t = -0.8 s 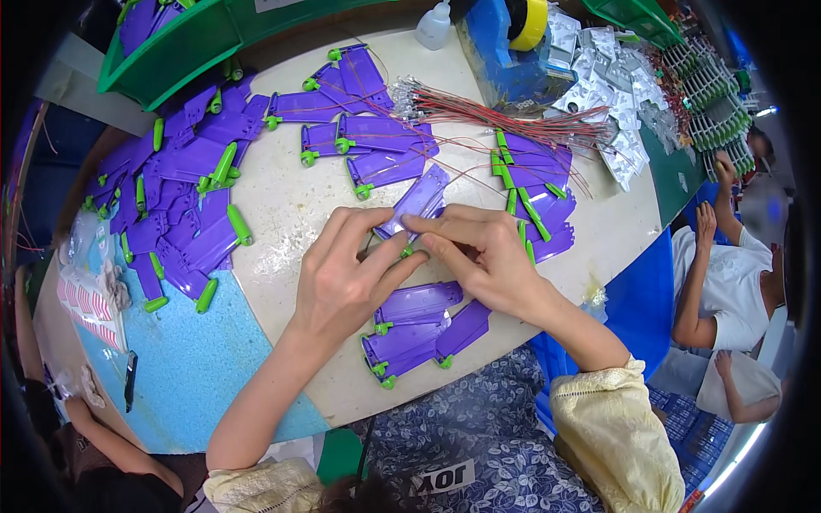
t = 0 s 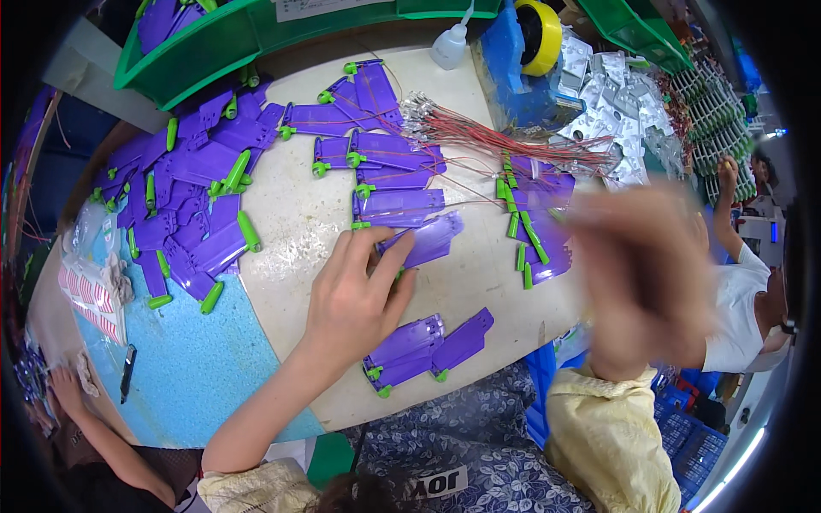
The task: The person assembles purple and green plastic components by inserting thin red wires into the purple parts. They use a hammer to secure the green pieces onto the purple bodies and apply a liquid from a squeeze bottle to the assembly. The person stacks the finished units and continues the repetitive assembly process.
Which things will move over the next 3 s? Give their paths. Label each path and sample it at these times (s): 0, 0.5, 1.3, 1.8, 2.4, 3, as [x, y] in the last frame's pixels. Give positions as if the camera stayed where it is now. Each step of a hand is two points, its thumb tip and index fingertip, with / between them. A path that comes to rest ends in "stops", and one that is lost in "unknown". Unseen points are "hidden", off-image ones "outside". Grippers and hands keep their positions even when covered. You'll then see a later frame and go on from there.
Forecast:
left hand: [404, 275]/[406, 237] [416, 277]/[402, 228] [416, 279]/[397, 263] [413, 279]/[409, 240] [411, 274]/[421, 232] [406, 254]/[406, 229]
right hand: [542, 210]/[549, 192] [428, 271]/[423, 266] [559, 102]/[563, 101] [549, 149]/[549, 165] [452, 226]/[457, 216] [438, 218]/[449, 213]

